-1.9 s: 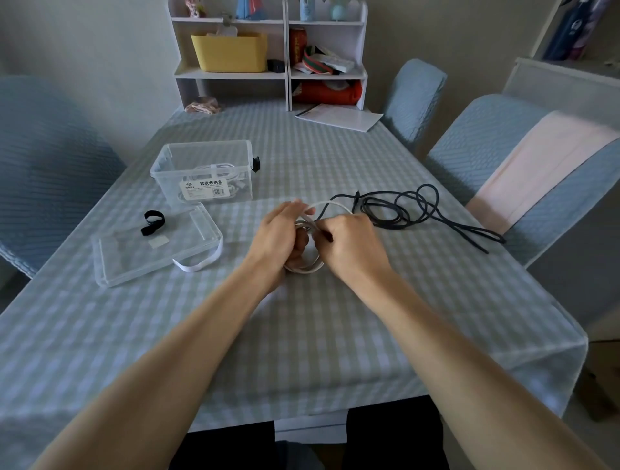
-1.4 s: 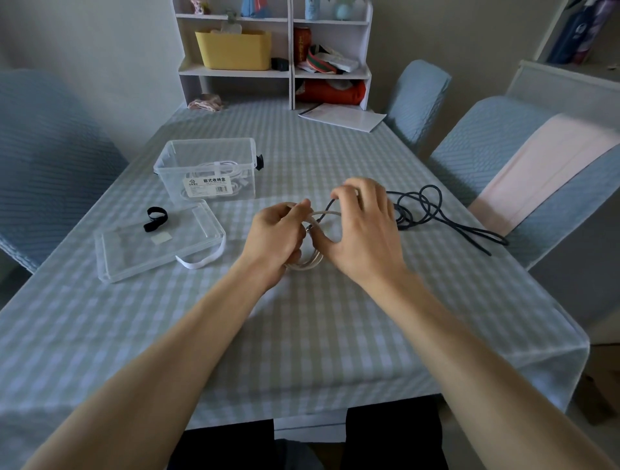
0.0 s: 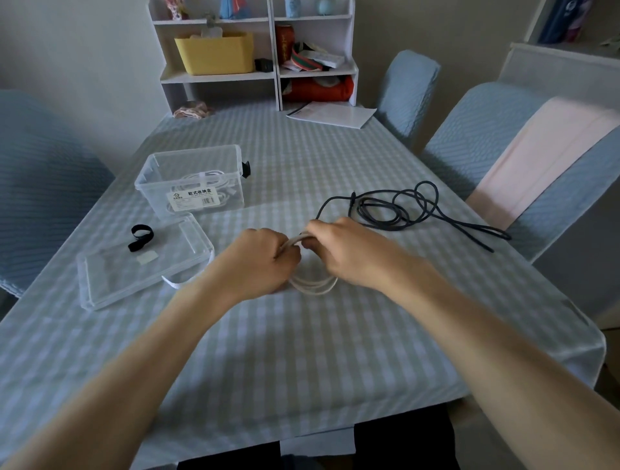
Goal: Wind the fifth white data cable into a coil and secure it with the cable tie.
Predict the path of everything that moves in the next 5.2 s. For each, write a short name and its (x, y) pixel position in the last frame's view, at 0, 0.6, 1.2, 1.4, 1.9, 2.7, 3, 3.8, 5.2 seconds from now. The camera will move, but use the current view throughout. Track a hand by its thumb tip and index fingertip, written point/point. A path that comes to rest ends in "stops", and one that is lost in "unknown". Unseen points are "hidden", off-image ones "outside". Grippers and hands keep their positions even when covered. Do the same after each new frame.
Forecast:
white data cable: (310, 266) (306, 261) (308, 266) (306, 256) (307, 246) (303, 239) (294, 219) (295, 233) (293, 251)
left hand: (293, 245)/(280, 272) (288, 246)/(289, 255) (289, 250)/(283, 259) (287, 240)/(287, 252) (301, 232)/(290, 257) (290, 222)/(281, 245) (281, 211)/(281, 232) (294, 227)/(297, 242) (296, 261)/(291, 244)
right hand: (304, 238)/(311, 244) (292, 241)/(305, 224) (310, 227)/(314, 230) (301, 248)/(306, 252) (317, 233)/(310, 246) (316, 236)/(312, 227) (282, 276)/(306, 184) (314, 242)/(303, 215) (307, 256)/(313, 249)

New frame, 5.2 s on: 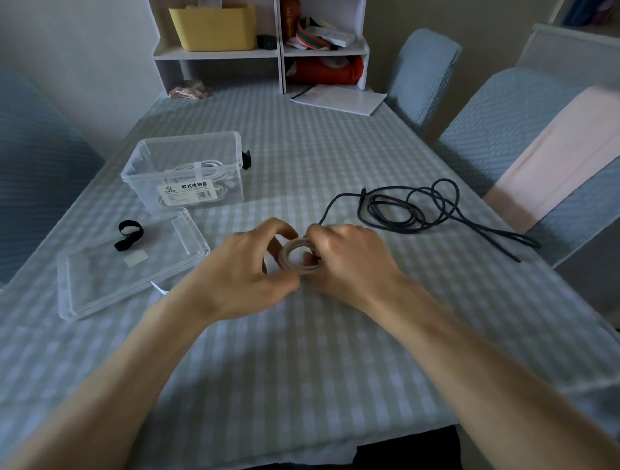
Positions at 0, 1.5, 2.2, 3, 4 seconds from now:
white data cable: (299, 256) (242, 294) (212, 299) (212, 306) (236, 265)
left hand: (302, 270)/(297, 249) (222, 297)/(213, 272) (189, 292)/(192, 289) (197, 308)/(183, 303) (164, 278)/(165, 282)
right hand: (313, 260)/(321, 253) (238, 291)/(238, 262) (238, 308)/(238, 301) (218, 309)/(231, 309) (241, 276)/(259, 278)

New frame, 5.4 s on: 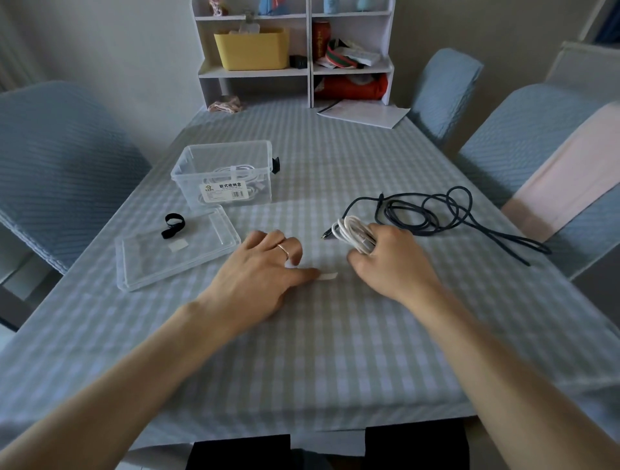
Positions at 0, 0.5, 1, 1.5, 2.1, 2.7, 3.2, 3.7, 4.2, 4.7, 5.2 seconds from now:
white data cable: (356, 235) (328, 263) (309, 262) (313, 270) (305, 270) (301, 268) (291, 274) (296, 273) (293, 275) (297, 279) (291, 277)
white cable tie strap: (325, 276) (312, 266) (302, 267) (295, 283) (292, 280) stops
left hand: (284, 273)/(315, 272) (282, 271)/(298, 258) (291, 255)/(296, 243) (277, 271)/(288, 260) (294, 296)/(294, 247) (292, 309)/(303, 256) (288, 308)/(289, 243) (272, 283)/(287, 274) (269, 279)/(290, 273) (285, 285)/(294, 275) (281, 286)/(288, 274)
right hand: (352, 250)/(365, 254) (316, 274)/(335, 242) (304, 275)/(318, 248) (295, 294)/(320, 265) (294, 293)/(317, 265) (288, 288)/(314, 263) (282, 287)/(307, 260) (282, 290)/(299, 257) (295, 279)/(311, 269) (294, 279)/(309, 270) (295, 310)/(292, 287)

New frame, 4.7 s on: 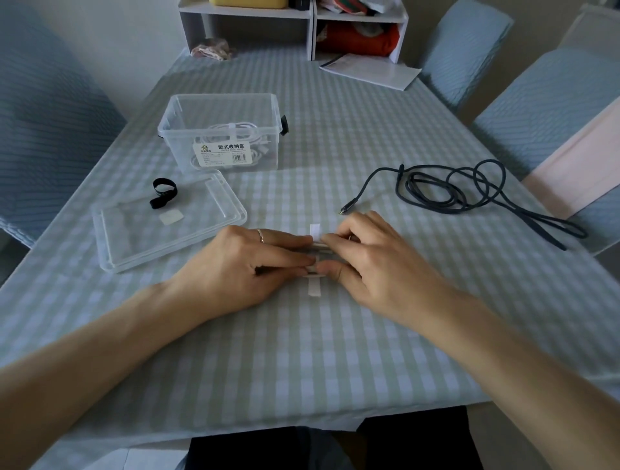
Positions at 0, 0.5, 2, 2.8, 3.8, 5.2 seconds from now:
left hand: (307, 266)/(315, 255) (298, 266)/(308, 253) (309, 269)/(305, 262) (292, 272)/(292, 263) (303, 272)/(301, 265) (302, 272)/(313, 263)
right hand: (318, 259)/(328, 248) (321, 296)/(315, 268) (309, 254)/(312, 230) (304, 294)/(306, 234) (324, 301)/(311, 227) (311, 260)/(317, 265)

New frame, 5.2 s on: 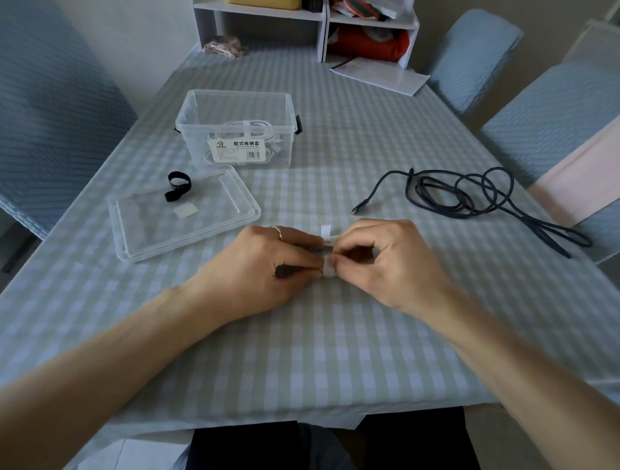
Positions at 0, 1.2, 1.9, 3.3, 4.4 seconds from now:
white cable tie strap: (328, 258) (325, 232) (328, 239) (328, 245) hidden
left hand: (316, 271)/(328, 263) (321, 264)/(326, 256) (322, 263)/(325, 256) (321, 262)/(322, 255) (314, 261)/(315, 267)
right hand: (326, 259)/(331, 265) (320, 227)/(319, 223) (339, 227)/(331, 236) (330, 226)/(324, 207) (344, 265)/(320, 261)

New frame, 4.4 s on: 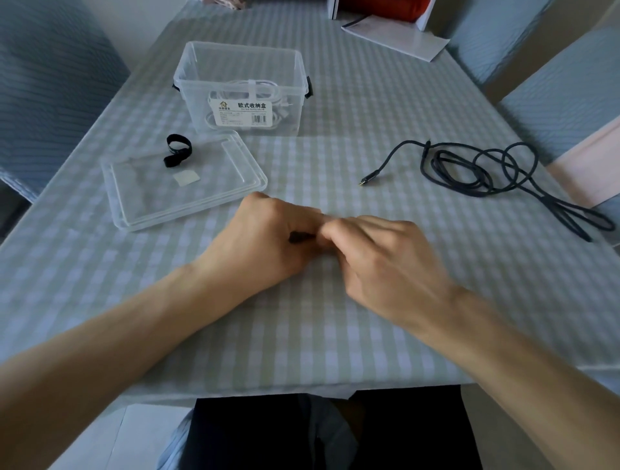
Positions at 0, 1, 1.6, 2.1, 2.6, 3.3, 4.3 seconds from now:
left hand: (323, 238)/(324, 244) (318, 242)/(334, 230) (326, 240)/(335, 237) (333, 239)/(336, 238) (330, 240)/(337, 236) (334, 248)/(331, 248) (338, 251)/(334, 249)
right hand: (355, 243)/(330, 238) (364, 264)/(337, 231) (344, 233)/(347, 230) (374, 220)/(354, 223) (340, 212)/(348, 208) (341, 213)/(348, 213) (349, 220)/(350, 220)

